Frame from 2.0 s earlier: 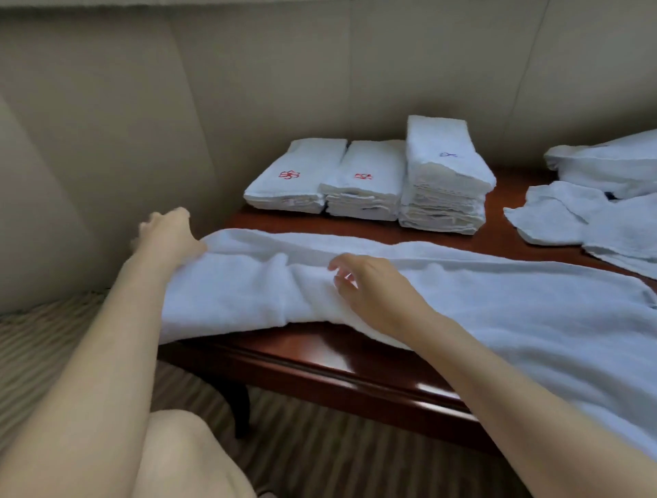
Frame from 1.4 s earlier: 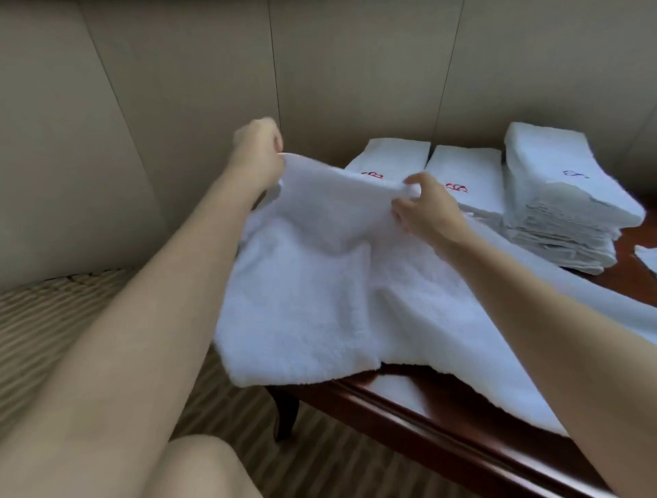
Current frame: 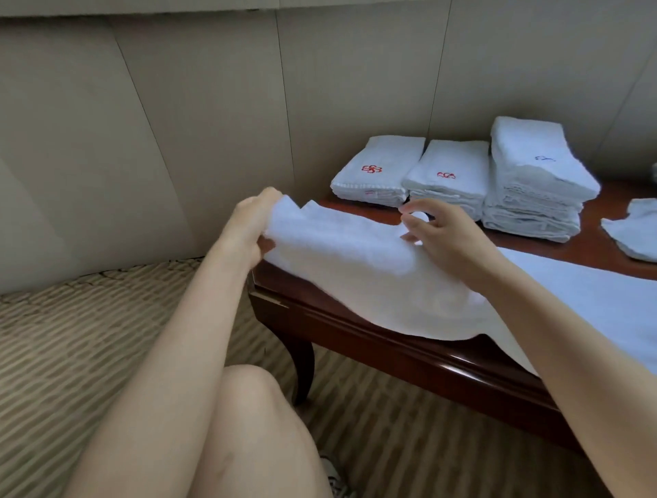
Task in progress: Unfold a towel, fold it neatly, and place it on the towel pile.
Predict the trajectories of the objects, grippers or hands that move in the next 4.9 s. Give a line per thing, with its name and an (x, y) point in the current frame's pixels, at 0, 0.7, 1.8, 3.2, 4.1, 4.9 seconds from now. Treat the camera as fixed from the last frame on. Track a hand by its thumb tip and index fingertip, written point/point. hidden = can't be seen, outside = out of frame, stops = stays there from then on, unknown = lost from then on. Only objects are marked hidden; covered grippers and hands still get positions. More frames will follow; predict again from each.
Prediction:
white towel with red flower emblem: (503, 298) (458, 302) (456, 296) (528, 285) (523, 310) (486, 328)
left hand: (282, 196)/(287, 200) (261, 258)/(257, 256) (401, 226)/(402, 211) (513, 351)/(516, 320) (537, 397)/(538, 387) (529, 274)/(532, 277)
right hand: (404, 213)/(395, 210) (372, 269)/(388, 246) (484, 242)/(491, 230) (553, 362)/(537, 346) (582, 299)/(564, 301) (603, 280)/(590, 283)

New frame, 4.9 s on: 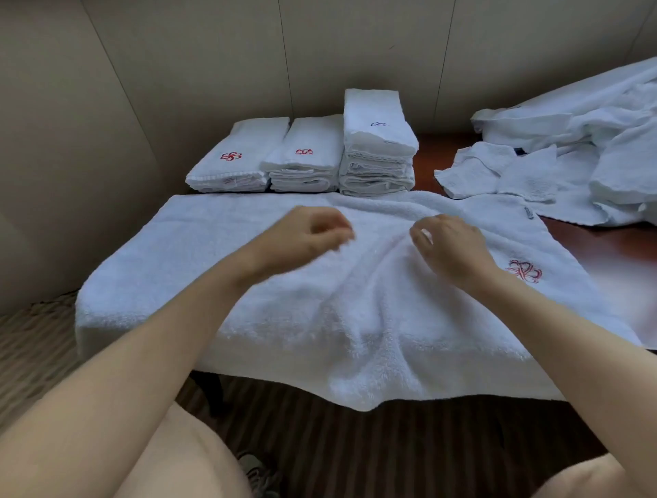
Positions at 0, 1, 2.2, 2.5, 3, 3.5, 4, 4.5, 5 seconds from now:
white towel with red flower emblem: (344, 287) (374, 287) (362, 271) (365, 258) (358, 275) (340, 288) (330, 274) (324, 271) (356, 291)
left hand: (345, 232)/(351, 234) (411, 221)/(402, 199) (241, 217)/(241, 201) (213, 199)/(205, 190) (146, 210)/(165, 204) (288, 240)/(303, 222) (409, 226)/(413, 218) (406, 244)/(413, 236) (447, 234)/(433, 258)
right hand: (417, 223)/(414, 227) (483, 216)/(492, 204) (332, 218)/(330, 207) (358, 188)/(355, 184) (355, 194)/(353, 190) (399, 237)/(403, 220) (521, 220)/(523, 214) (542, 230)/(547, 220) (529, 249)/(549, 259)

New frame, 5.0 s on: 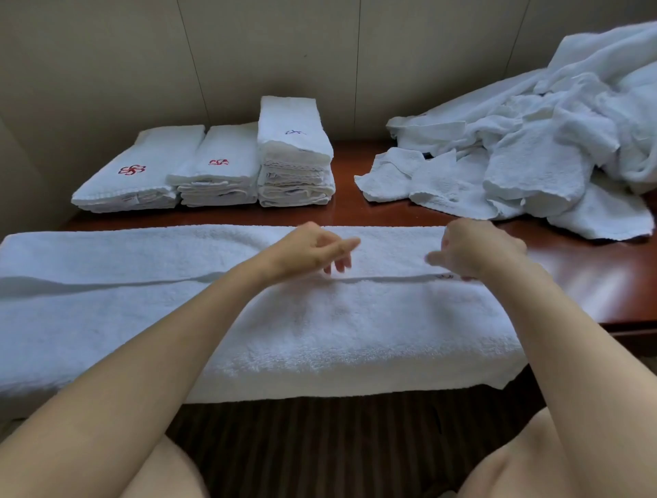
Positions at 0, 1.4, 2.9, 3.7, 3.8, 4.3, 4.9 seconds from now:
white towel with red flower emblem: (277, 308) (293, 295) (265, 302) (229, 303) (226, 305) (227, 296) (280, 292)
left hand: (358, 242)/(348, 265) (292, 249)/(296, 248) (96, 259)/(113, 245) (14, 230)/(26, 231) (19, 233)/(31, 221) (36, 240)/(38, 197) (274, 256)/(293, 237)
right hand: (434, 249)/(451, 256) (382, 244)/(385, 222) (233, 251)/(223, 245) (164, 250)/(181, 261) (141, 243)/(158, 253) (155, 233)/(159, 214) (329, 256)/(319, 247)

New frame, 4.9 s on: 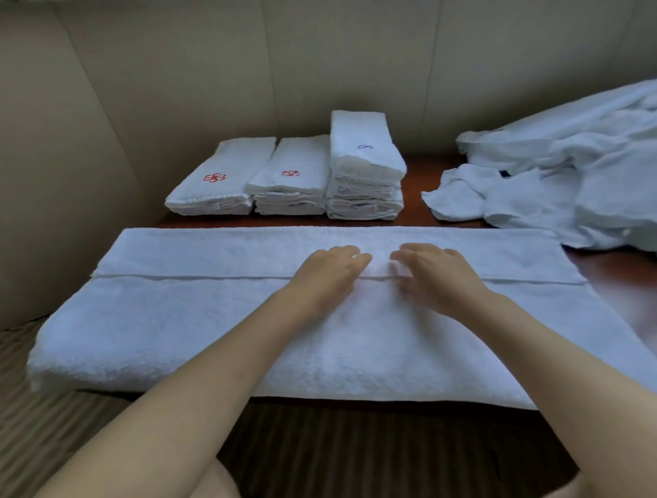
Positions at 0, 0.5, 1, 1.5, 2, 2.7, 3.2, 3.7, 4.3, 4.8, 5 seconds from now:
white towel with red flower emblem: (349, 308) (365, 312) (335, 281) (363, 312) (334, 302) (314, 275) (316, 277) (329, 249) (336, 247) (321, 263) (320, 257)
left hand: (344, 271)/(362, 253) (371, 263)/(381, 259) (404, 271)/(410, 269) (358, 279)/(368, 275) (223, 306)/(230, 304) (191, 322)/(194, 279) (121, 291)/(156, 259) (131, 224)/(130, 216) (171, 220)/(184, 199) (384, 244)/(394, 243) (392, 228)/(395, 229)
right hand: (400, 276)/(388, 265) (462, 272)/(443, 254) (527, 271)/(500, 263) (419, 291)/(406, 279) (238, 338)/(234, 321) (235, 267)/(240, 268) (216, 294)/(217, 282) (259, 201)/(248, 202) (283, 230)/(277, 221) (443, 263)/(427, 248) (502, 267)/(480, 254)

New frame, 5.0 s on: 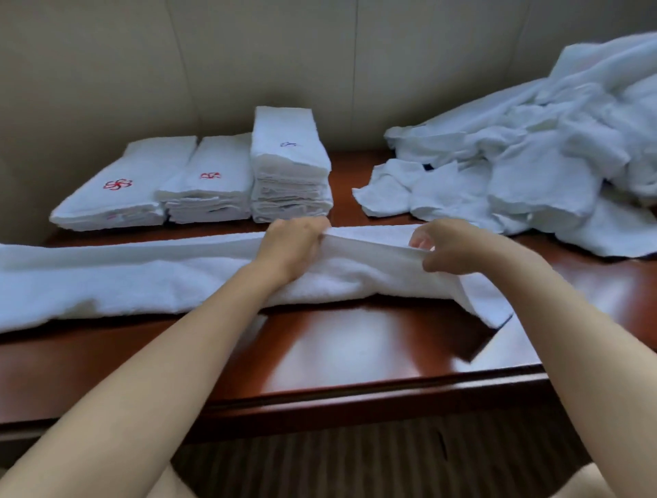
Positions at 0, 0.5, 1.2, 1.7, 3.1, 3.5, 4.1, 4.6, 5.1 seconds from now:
white towel with red flower emblem: (241, 267) (251, 256) (251, 260) (302, 262) (257, 267) (288, 267) (288, 267) (288, 267) (227, 270)
left hand: (317, 229)/(322, 230) (325, 229)/(323, 232) (322, 223)/(319, 216) (101, 227)/(101, 214) (226, 238)/(234, 230) (353, 267)/(347, 238) (290, 249)/(281, 227) (145, 257)/(140, 240) outside
right hand: (425, 260)/(405, 249) (460, 225)/(475, 206) (462, 214)/(462, 195) (205, 262)/(198, 255) (270, 256)/(279, 241) (403, 251)/(412, 234) (365, 239)/(367, 237) (181, 260)/(188, 262) (81, 295)/(97, 294)

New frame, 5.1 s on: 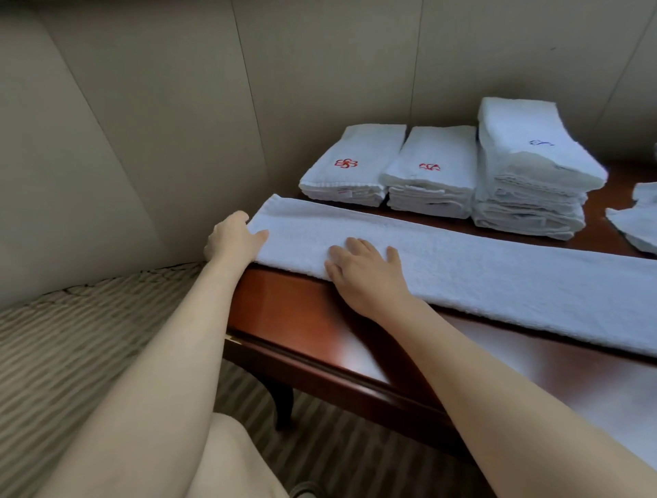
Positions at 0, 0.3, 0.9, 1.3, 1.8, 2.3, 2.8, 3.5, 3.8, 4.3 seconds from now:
white towel with red flower emblem: (462, 272) (468, 270) (601, 272) outside outside outside outside outside (559, 33) (440, 147)
left hand: (261, 230)/(246, 223) (280, 196)/(254, 169) (530, 207)/(517, 176) (597, 335)/(600, 291) (610, 328)/(605, 304) (529, 268)/(510, 266) (573, 169)/(508, 149) (586, 257)/(575, 208) (495, 103)/(487, 93) (428, 153)/(424, 152)
right hand: (331, 257)/(334, 259) (305, 272)/(328, 222) (636, 239)/(640, 209) outside outside (582, 350)/(582, 292) outside outside outside (444, 104)/(460, 84)

